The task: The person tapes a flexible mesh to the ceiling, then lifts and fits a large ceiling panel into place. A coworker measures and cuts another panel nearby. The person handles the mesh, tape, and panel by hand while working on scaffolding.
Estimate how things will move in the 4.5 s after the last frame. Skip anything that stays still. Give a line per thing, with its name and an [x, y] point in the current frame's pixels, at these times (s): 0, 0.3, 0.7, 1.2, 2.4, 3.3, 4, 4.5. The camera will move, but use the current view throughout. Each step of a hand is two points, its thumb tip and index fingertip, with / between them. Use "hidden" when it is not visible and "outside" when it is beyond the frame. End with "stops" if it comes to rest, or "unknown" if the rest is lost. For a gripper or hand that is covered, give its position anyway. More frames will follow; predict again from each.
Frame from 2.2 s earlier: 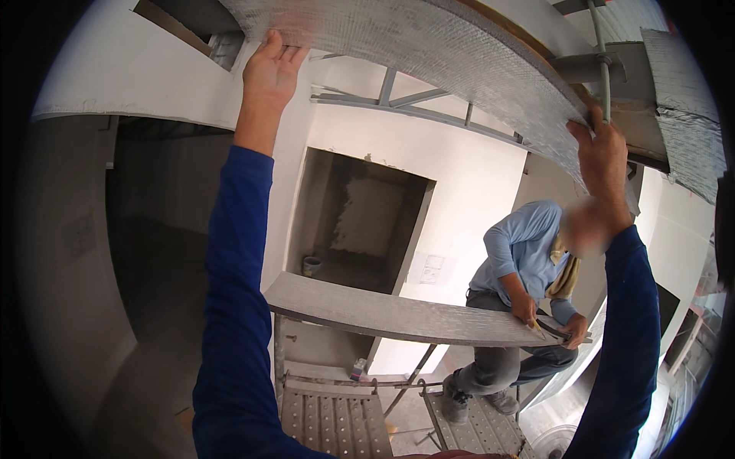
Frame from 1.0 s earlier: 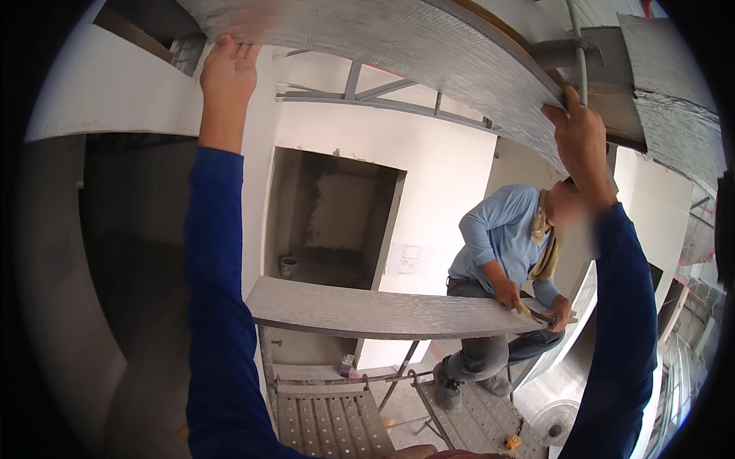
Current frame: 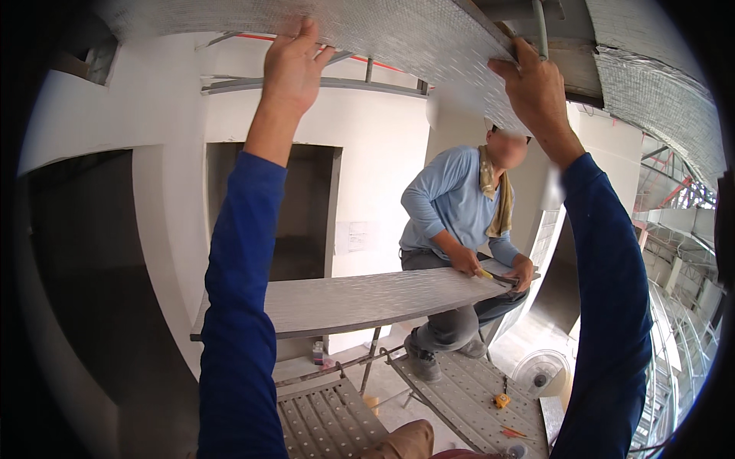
long foil-faced foam insulation panel with tan backing: [396, 32] [400, 41] [399, 85] [468, 230] [602, 234] [605, 146] [602, 102] [600, 93]
left hand: [307, 20]/[311, 11] [314, 22]/[324, 11] [313, 94]/[322, 82] [348, 196]/[336, 170] [439, 206]/[427, 182] [476, 119]/[446, 99] [470, 81]/[439, 67] [462, 73]/[444, 60]
right hand: [497, 61]/[506, 56] [496, 58]/[513, 59] [516, 132]/[532, 123] [637, 292]/[643, 278] [673, 302]/[678, 289] [715, 209]/[716, 188] unknown

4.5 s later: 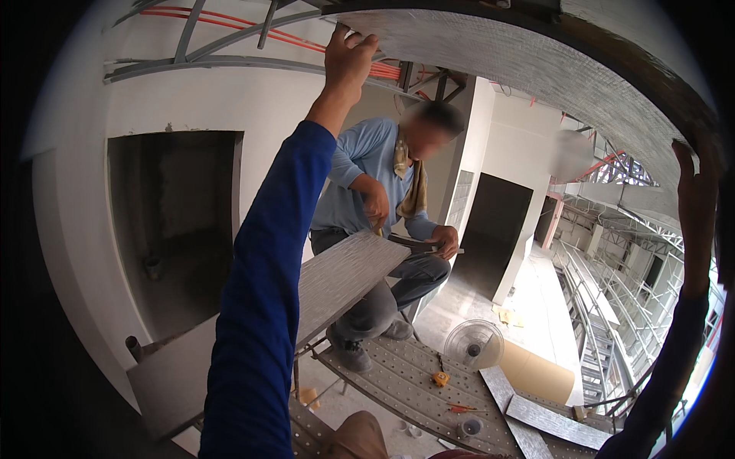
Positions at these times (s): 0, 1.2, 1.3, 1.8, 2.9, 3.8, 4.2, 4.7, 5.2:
long foil-faced foam insulation panel with tan backing: [546, 67] [245, 19] [235, 5] outside outside [288, 65] [304, 79] [309, 110] [312, 117]
right hand: [689, 143]/[694, 124] [487, 138]/[503, 116] [477, 124]/[493, 102] [376, 2]/outside [388, 13]/outside [434, 124]/[447, 107] [445, 141]/[457, 125] [457, 172]/[468, 158] [474, 184]/[484, 168]

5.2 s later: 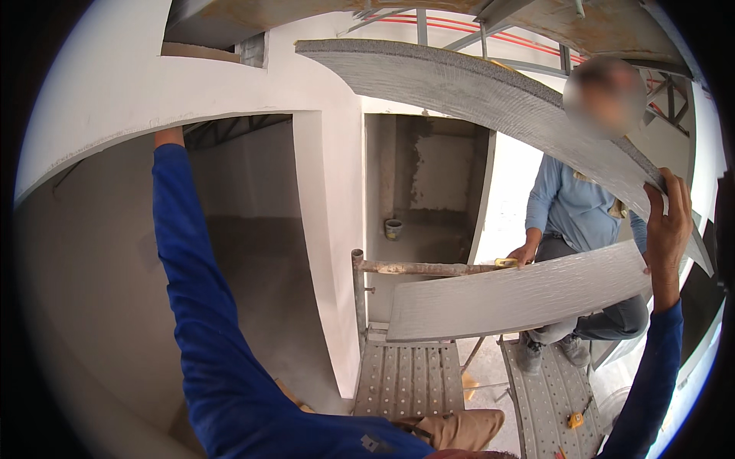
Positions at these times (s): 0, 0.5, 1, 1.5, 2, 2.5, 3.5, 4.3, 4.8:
long foil-faced foam insulation panel with tan backing: [531, 112] [520, 110] [511, 93] [539, 118] [554, 169] [558, 223] [564, 247] [560, 258] [571, 296]
right hand: [655, 186]/[662, 171] [671, 186]/[676, 169] [678, 174]/[682, 155] [692, 215]/[697, 198] [677, 256]/[685, 239] [658, 288]/[667, 270] [650, 308]/[659, 290] [650, 316]/[657, 298] [650, 355]/[657, 342]

